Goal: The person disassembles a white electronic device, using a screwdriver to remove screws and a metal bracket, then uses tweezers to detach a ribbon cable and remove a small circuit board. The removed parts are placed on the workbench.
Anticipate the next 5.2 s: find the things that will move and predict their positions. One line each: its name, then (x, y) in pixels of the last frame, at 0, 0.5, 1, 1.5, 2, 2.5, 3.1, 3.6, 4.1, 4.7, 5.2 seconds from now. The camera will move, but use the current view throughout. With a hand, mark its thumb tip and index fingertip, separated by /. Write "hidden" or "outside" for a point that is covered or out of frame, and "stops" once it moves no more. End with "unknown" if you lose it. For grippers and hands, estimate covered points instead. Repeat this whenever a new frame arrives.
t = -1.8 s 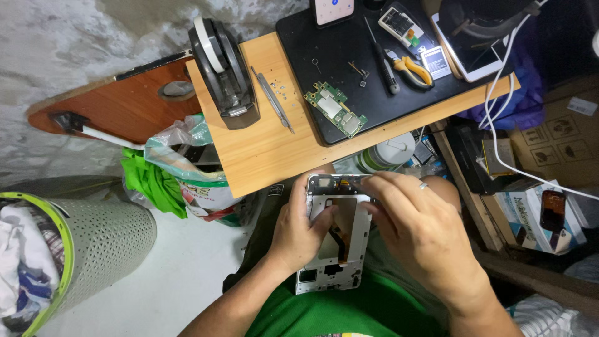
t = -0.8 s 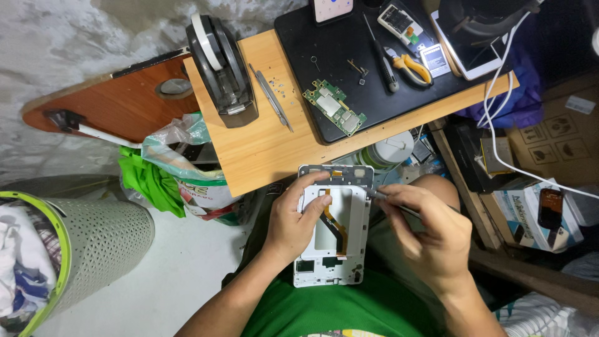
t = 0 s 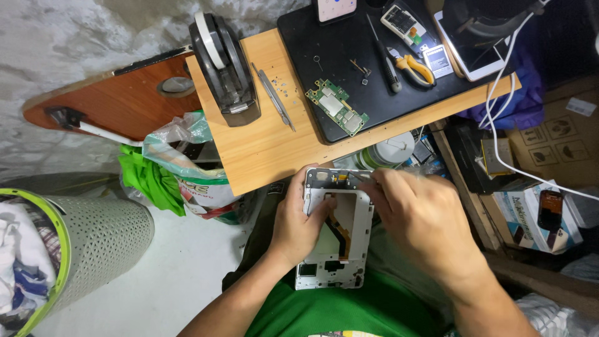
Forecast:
white tablet chassis: (335, 228) (318, 227) (315, 225) (322, 225) (323, 225) (326, 226) (326, 227) (324, 226) (320, 225) (327, 226) (327, 227)
red-capped precision screwdriver: (361, 175) (349, 172) (337, 169) (324, 166) (362, 197) (342, 175) (329, 181) (330, 170) (277, 90) (338, 167) (323, 181)
black speaker bracket: (340, 179) (310, 175) (302, 174) (314, 174) (319, 174) stops
left hand: (332, 202)/(316, 166) (308, 195)/(288, 175) (302, 193)/(288, 181) (310, 196)/(297, 180) (313, 197)/(290, 164) (316, 197)/(295, 164) (319, 200)/(297, 165) (317, 198)/(297, 163) (312, 195)/(289, 165) (321, 198)/(300, 164) (319, 202)/(301, 165)
right hand: (370, 191)/(379, 180) (343, 181)/(328, 168) (318, 174)/(317, 156) (351, 189)/(332, 166) (364, 201)/(370, 191) (345, 183)/(349, 170) (337, 182)/(335, 170) (334, 177)/(334, 161) (282, 90)/(279, 84) (330, 176)/(328, 164) (331, 182)/(331, 169)

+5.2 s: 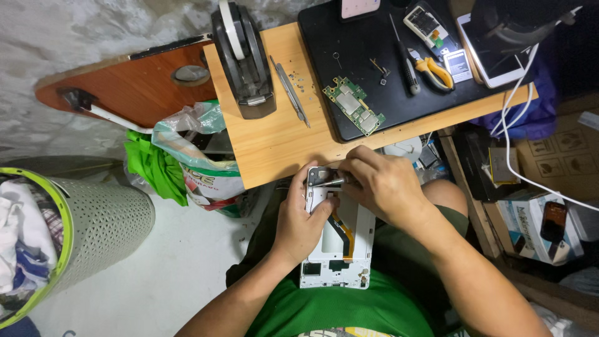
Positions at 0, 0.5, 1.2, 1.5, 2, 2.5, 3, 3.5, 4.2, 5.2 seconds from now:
white tablet chassis: (339, 228) (337, 228) (337, 225) (336, 225) (333, 226) (332, 224) (346, 233) (351, 237) stops
red-capped precision screwdriver: (339, 182) (341, 177) (338, 175) (327, 148) (292, 87) (366, 107) (391, 195) (382, 201) (378, 184) (377, 180)
black speaker bracket: (335, 177) (333, 176) (332, 174) (337, 175) (334, 175) (331, 172) (353, 184) (358, 191) (364, 193) (363, 194)
left hand: (332, 202)/(317, 164) (333, 201)/(315, 163) (332, 199)/(315, 163) (332, 197)/(313, 162) (328, 197)/(309, 165) (323, 192)/(308, 165) (344, 203)/(333, 169) (351, 211)/(343, 168) (354, 214)/(347, 165) (357, 214)/(346, 169)
right hand: (347, 183)/(348, 170) (347, 185)/(346, 168) (346, 182)/(347, 166) (333, 155)/(337, 139) (304, 84)/(293, 80) (355, 122)/(355, 125) (375, 201)/(385, 176) (374, 208)/(382, 184) (367, 209)/(377, 180) (368, 208)/(379, 179)

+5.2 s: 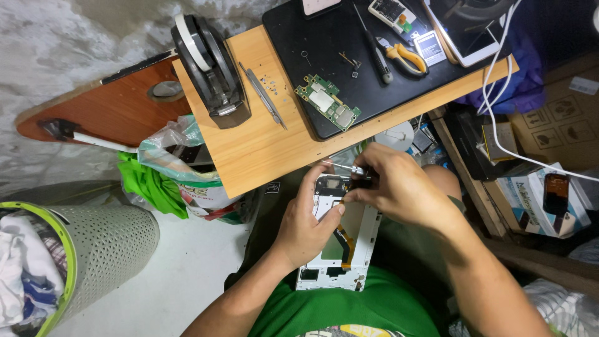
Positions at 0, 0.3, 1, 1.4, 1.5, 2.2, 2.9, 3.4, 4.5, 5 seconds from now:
red-capped precision screwdriver: (358, 170) (357, 170) (357, 164) (359, 165) (380, 157) (397, 179) (391, 176) (390, 181) (396, 175) (394, 176)
right hand: (352, 200)/(360, 169) (352, 199)/(361, 170) (348, 188)/(355, 169) (351, 183)/(353, 170) (366, 172)/(365, 164) (382, 188)/(381, 176) (378, 185)/(392, 174) (373, 192)/(384, 177) (377, 183)/(376, 176) (378, 182)/(379, 180)

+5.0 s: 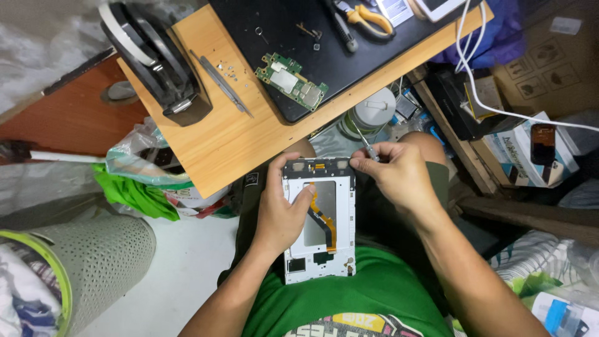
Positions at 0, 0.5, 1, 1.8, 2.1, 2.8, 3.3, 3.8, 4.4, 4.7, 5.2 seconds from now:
white tablet chassis: (319, 220) (313, 220) (305, 219) (297, 218) (294, 216) (293, 219) (293, 220) (296, 220) (295, 221) (294, 221) (287, 219)
red-capped precision screwdriver: (371, 152) (366, 147) (351, 141) (340, 143) (345, 125) (381, 157) (368, 169) (371, 160) (367, 143) (331, 63) (311, 7)
black speaker bracket: (318, 168) (310, 167) (307, 164) (302, 164) (295, 162) (284, 168) (287, 170) (291, 171) (292, 169) (289, 166) (283, 164)
left hand: (311, 187)/(296, 155) (305, 188)/(287, 160) (322, 181)/(307, 151) (314, 175)/(307, 151) (309, 173)/(300, 152) (302, 179)/(288, 155) (307, 181)/(293, 155) (311, 183)/(299, 158) (310, 181)/(297, 156) (306, 176)/(293, 153) (300, 174)/(287, 152)
right hand: (355, 160)/(356, 158) (347, 156)/(348, 155) (332, 154)/(332, 151) (321, 154)/(323, 150) (344, 137)/(335, 129) (371, 164)/(364, 154) (348, 173)/(351, 165) (349, 169)/(349, 165) (349, 145)/(345, 144) (332, 87)/(350, 84) (321, 27)/(333, 23)

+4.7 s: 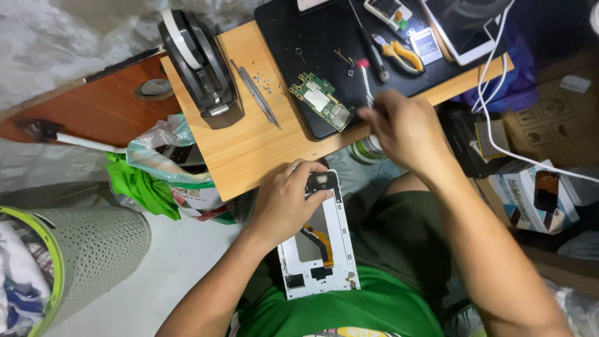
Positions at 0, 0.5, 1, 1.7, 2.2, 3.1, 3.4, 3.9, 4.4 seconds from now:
red-capped precision screwdriver: (368, 94) (353, 42) (347, 64) stops
metal pry tool with flat tips: (259, 96) (259, 96) (259, 96) (255, 80) (260, 89) (396, 201) (389, 207) (391, 176) (389, 179)
left hand: (330, 193)/(320, 170) (325, 190)/(315, 169) (323, 188)/(310, 171) (321, 189)/(302, 186) (322, 187)/(315, 170) (331, 195)/(321, 171) (332, 197)/(322, 173) stops
right hand: (364, 115)/(380, 114) (358, 59)/(369, 57) (298, 99)/(295, 93) (259, 103)/(273, 101) (270, 112)/(281, 101) (388, 202)/(392, 193) (378, 206)/(382, 201) (392, 172)/(387, 171) (391, 171)/(384, 176)

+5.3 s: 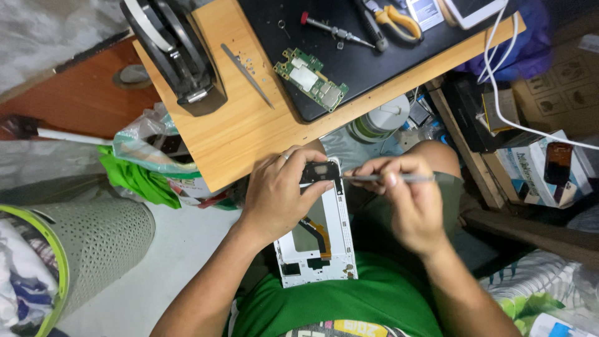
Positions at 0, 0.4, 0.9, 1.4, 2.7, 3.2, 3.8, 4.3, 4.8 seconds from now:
white tablet chassis: (312, 223) (312, 224) (313, 224) (316, 217) (320, 215) stops
metal pry tool with flat tips: (388, 178) (389, 147) (385, 155) hidden (388, 160) (417, 148) (374, 219) (414, 181) (404, 183)
black speaker bracket: (314, 172) (319, 173) (319, 172) (326, 166) (333, 162) (367, 138) (329, 189) stops
left hand: (331, 184)/(319, 159) (335, 187)/(324, 162) (335, 183)/(326, 159) (329, 181)/(333, 153) (303, 192)/(292, 147) (301, 189)/(289, 143) (297, 187)/(304, 193) (298, 184)/(299, 186) (304, 189)/(301, 193)
right hand: (390, 173)/(385, 169) (384, 145)/(379, 150) (383, 149)/(375, 156) (359, 163)/(344, 158) (364, 170)/(363, 150) (396, 149)/(394, 145) (382, 198)/(357, 188) (389, 181)/(386, 168) (378, 189)/(374, 182)

